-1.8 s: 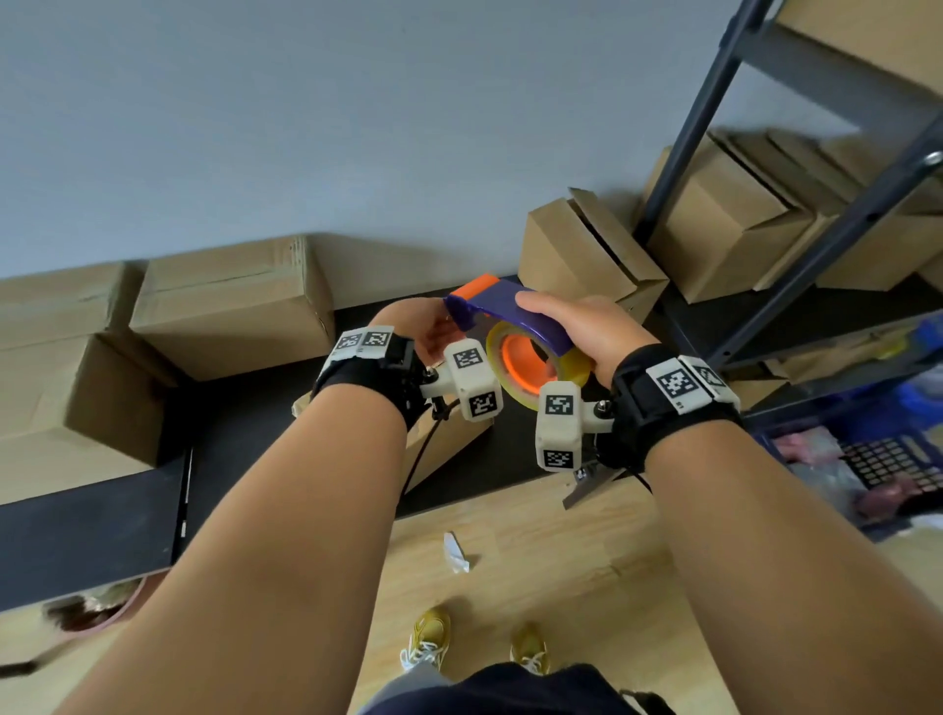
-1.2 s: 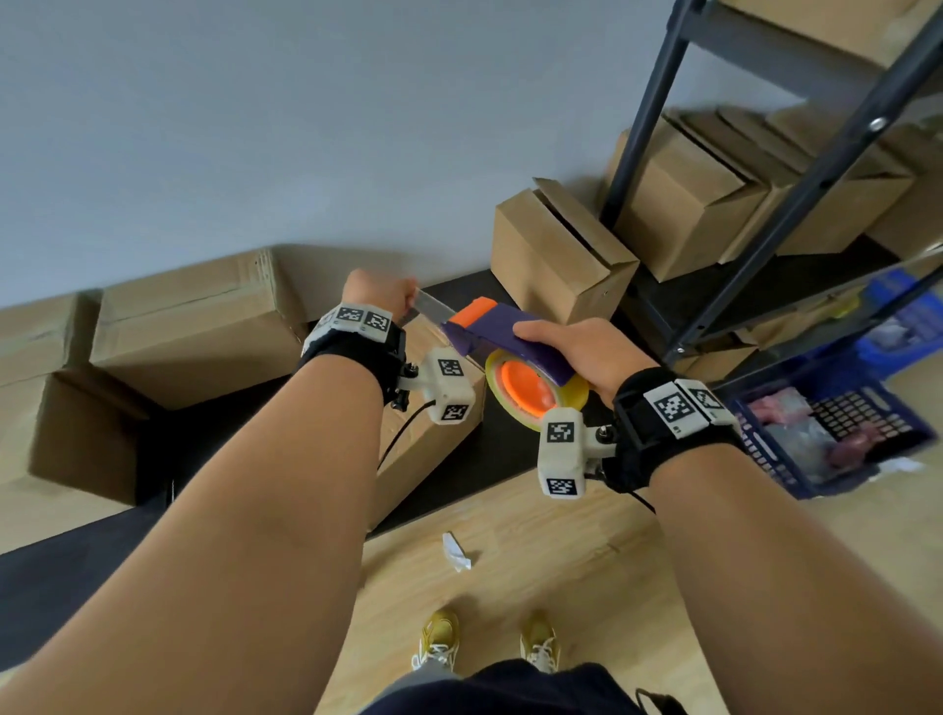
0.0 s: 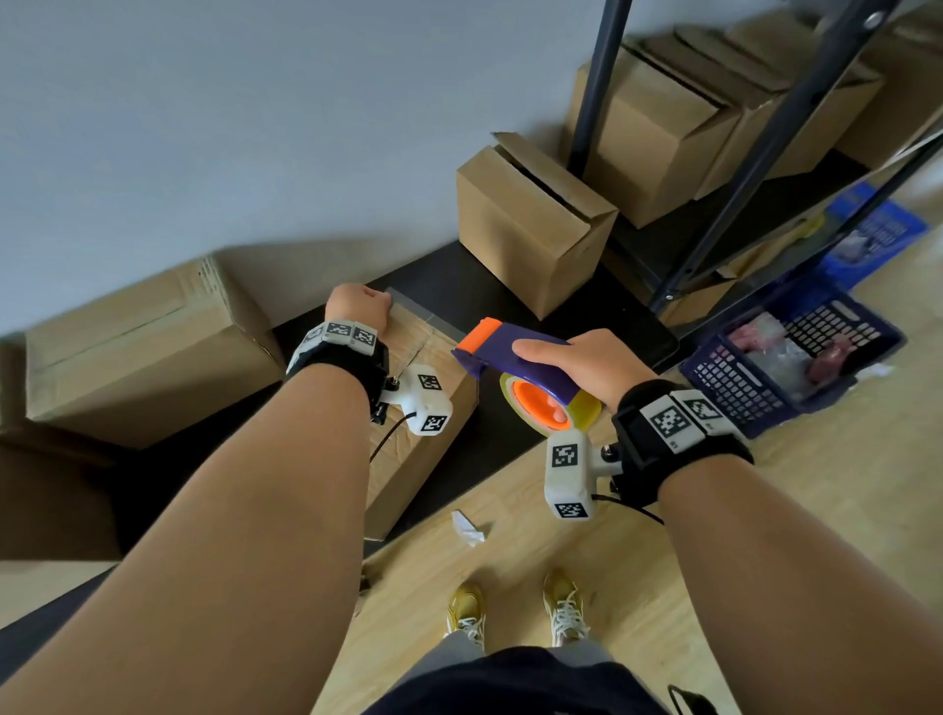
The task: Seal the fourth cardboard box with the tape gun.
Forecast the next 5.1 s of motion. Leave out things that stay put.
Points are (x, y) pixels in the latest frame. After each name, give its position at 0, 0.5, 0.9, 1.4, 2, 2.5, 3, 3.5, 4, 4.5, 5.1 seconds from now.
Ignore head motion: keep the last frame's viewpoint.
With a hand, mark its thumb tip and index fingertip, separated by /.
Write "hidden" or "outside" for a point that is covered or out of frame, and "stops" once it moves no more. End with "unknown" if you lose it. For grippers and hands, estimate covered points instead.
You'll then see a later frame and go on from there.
purple and orange tape gun: (528, 374) (526, 374) (515, 365) (531, 390) (527, 391) (524, 401) (513, 358) (512, 356) hidden hidden hidden
cardboard box with taped seam (fourth box): (398, 405) (398, 405) (398, 405) (398, 405) (398, 405) (398, 405) (398, 405) (398, 405) (412, 389) (413, 411) (415, 411)
left hand: (386, 292)/(384, 310) (378, 290)/(364, 297) (401, 306)/(392, 302) (426, 324)/(388, 297) (437, 328)/(388, 300) (434, 325)/(387, 297) (407, 326)/(376, 301) (407, 328)/(376, 302) (395, 328)/(357, 322) (354, 348)/(343, 345) (352, 347)/(363, 333)
right hand: (515, 343)/(544, 373) (516, 341)/(546, 372) (502, 332)/(531, 364) (524, 368)/(539, 392) (515, 368)/(534, 390) (503, 378)/(529, 394) (504, 370)/(519, 374) (504, 396)/(498, 358) (458, 332)/(461, 341) (440, 333)/(437, 320) (450, 333)/(420, 313)

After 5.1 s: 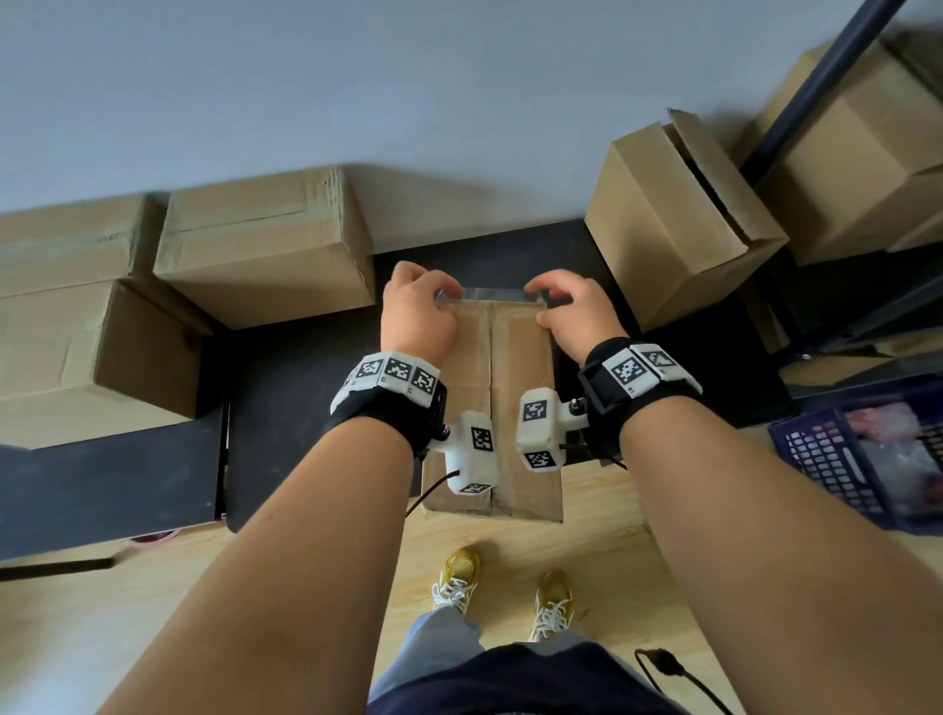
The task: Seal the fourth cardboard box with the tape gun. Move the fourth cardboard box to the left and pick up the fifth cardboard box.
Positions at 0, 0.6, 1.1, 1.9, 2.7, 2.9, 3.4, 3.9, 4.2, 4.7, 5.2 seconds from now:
cardboard box with taped seam (fourth box): (494, 398) (493, 404) (494, 402) (476, 386) (318, 345) (284, 332) (273, 332) (253, 337) stops
small cardboard box (fifth box): (682, 218) (682, 218) (682, 218) (682, 218) (682, 218) (682, 218) (682, 218) (682, 218) (681, 219) (671, 195) (545, 164)
left hand: (445, 301)/(459, 290) (454, 294)/(452, 301) (491, 303)/(495, 300) (458, 284)/(454, 259) (277, 353)/(280, 342) (252, 341)/(227, 321) (309, 294)/(318, 275) (573, 262)/(574, 237) (671, 236)/(642, 224) (679, 237)/(656, 237) (540, 208)/(507, 198)
right hand: (547, 319)/(524, 288) (516, 306)/(515, 305) (507, 306)/(505, 306) (528, 302)/(521, 314) (400, 337)/(405, 351) (361, 334)/(355, 322) (462, 322)/(451, 319) (739, 252)/(724, 244) (785, 215)/(788, 208) (736, 210)/(759, 192) (615, 197)/(636, 182)

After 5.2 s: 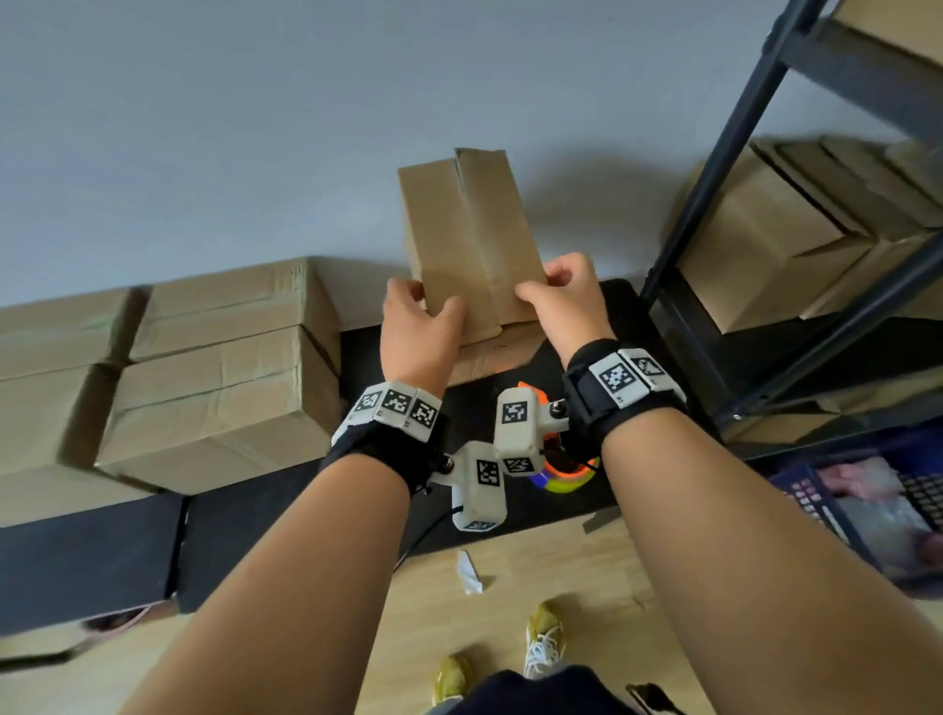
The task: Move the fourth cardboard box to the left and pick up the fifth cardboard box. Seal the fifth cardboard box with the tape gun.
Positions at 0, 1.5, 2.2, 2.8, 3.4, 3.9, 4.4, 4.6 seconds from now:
purple and orange tape gun: (560, 457) (550, 426) (527, 293) (506, 301) (462, 317) (459, 306) stops
small cardboard box (fifth box): (471, 258) (428, 372) (461, 358) (463, 363) (452, 368) stops
left hand: (459, 297)/(433, 289) (439, 392)/(443, 357) (464, 362)/(486, 338) (403, 339)/(402, 297) (399, 322)/(417, 306) (407, 283)/(427, 319) (423, 322)/(429, 326) (426, 323)/(423, 333)
right hand: (524, 286)/(544, 272) (524, 448)/(534, 404) (519, 274)/(530, 309) (498, 272)/(532, 305) (448, 296)/(475, 318) (448, 289)/(470, 314) (456, 285)/(473, 314) (458, 289)/(474, 318)

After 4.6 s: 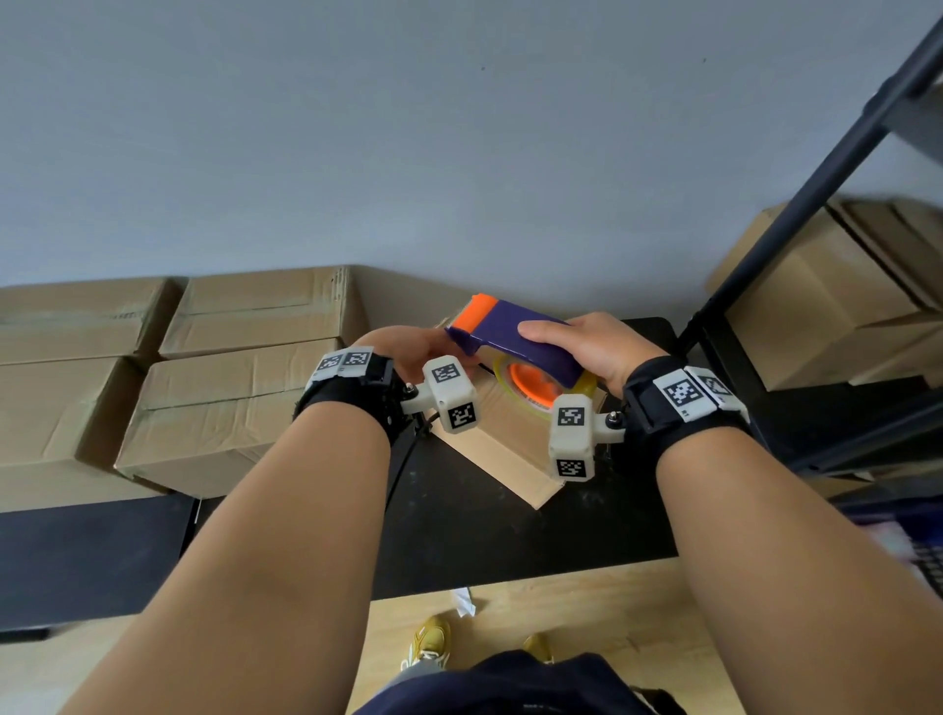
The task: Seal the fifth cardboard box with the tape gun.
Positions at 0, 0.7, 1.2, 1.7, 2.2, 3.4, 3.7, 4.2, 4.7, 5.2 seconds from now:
purple and orange tape gun: (522, 349) (521, 344) (514, 351) (518, 342) (518, 349) (527, 358) (531, 361) (537, 353) (547, 365) (542, 367)
left hand: (472, 354)/(464, 361) (469, 325)/(477, 345) (460, 355)/(464, 355) (474, 319)/(479, 341) (458, 348)/(462, 345) (422, 307)/(430, 317) (438, 317)/(436, 313) (440, 310)/(432, 295) (433, 314)/(428, 302) (427, 329)/(428, 321)
right hand: (516, 327)/(526, 357) (519, 320)/(526, 352) (515, 326)/(519, 356) (528, 315)/(527, 351) (525, 321)/(526, 354) (527, 332)/(532, 354) (530, 336)/(536, 359) (532, 323)/(542, 350) (541, 335)/(553, 357) (534, 334)/(545, 358)

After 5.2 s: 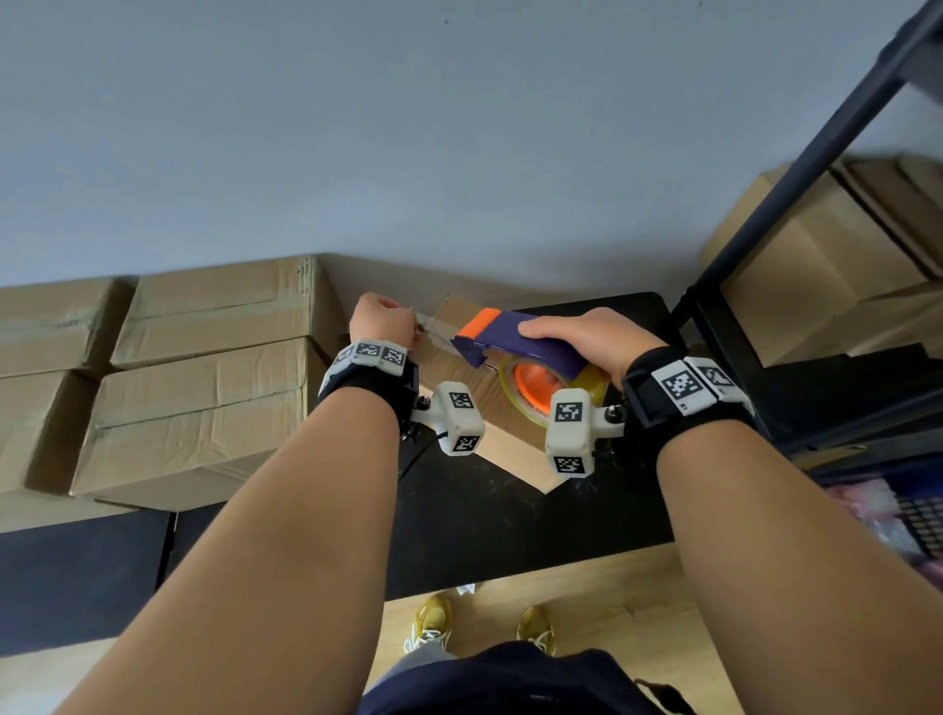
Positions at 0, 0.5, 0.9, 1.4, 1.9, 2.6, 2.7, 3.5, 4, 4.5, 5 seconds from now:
purple and orange tape gun: (528, 361) (525, 362) (526, 363) (598, 383) (608, 387) (667, 416) (666, 415) (670, 437) (664, 436) (651, 427) (650, 428)
left hand: (403, 322)/(404, 313) (414, 326)/(412, 338) (431, 328)/(439, 325) (430, 326)/(439, 320) (485, 357)/(465, 327) (491, 337)/(470, 310) (497, 339)/(474, 310) (544, 359)/(515, 329) (538, 355)/(520, 324) (540, 362)/(515, 331) (564, 365)/(544, 330)
right hand: (517, 328)/(531, 350) (510, 323)/(530, 345) (513, 332)/(532, 351) (589, 358)/(614, 368) (591, 359)/(615, 368) (661, 396)/(673, 411) (658, 395)/(667, 408) (673, 424)/(676, 435) (665, 424)/(665, 446) (650, 411)/(657, 438) (651, 410)/(660, 437)

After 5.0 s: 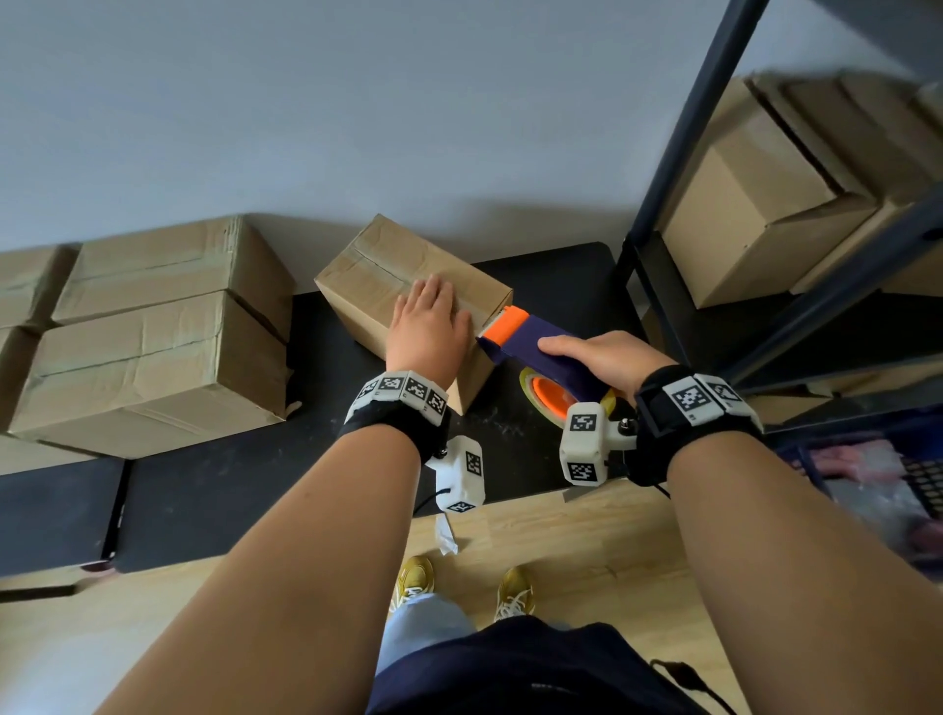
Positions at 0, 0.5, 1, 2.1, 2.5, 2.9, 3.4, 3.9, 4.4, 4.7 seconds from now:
purple and orange tape gun: (542, 361) (551, 377) (556, 381) (543, 369) (567, 385) (580, 349) (568, 310) (579, 313) (581, 302) (581, 303)
small cardboard box (fifth box): (415, 308) (415, 308) (415, 308) (415, 308) (415, 308) (415, 306) (406, 334) (435, 338) stops
left hand: (463, 305)/(447, 273) (475, 304)/(475, 274) (477, 304)/(476, 272) (477, 305)/(478, 272) (495, 319)/(477, 275) (438, 304)/(449, 271) (474, 328)/(441, 285) (473, 314)/(467, 277) (496, 238)/(520, 285) (507, 268)/(523, 276)
right hand: (538, 343)/(556, 371) (546, 364)/(563, 398) (550, 371)/(569, 397) (529, 344)/(560, 362) (554, 360)/(584, 374) (571, 318)/(606, 334) (558, 269)/(591, 294) (569, 276)/(593, 307) (578, 268)/(589, 307) (579, 273)/(587, 311)

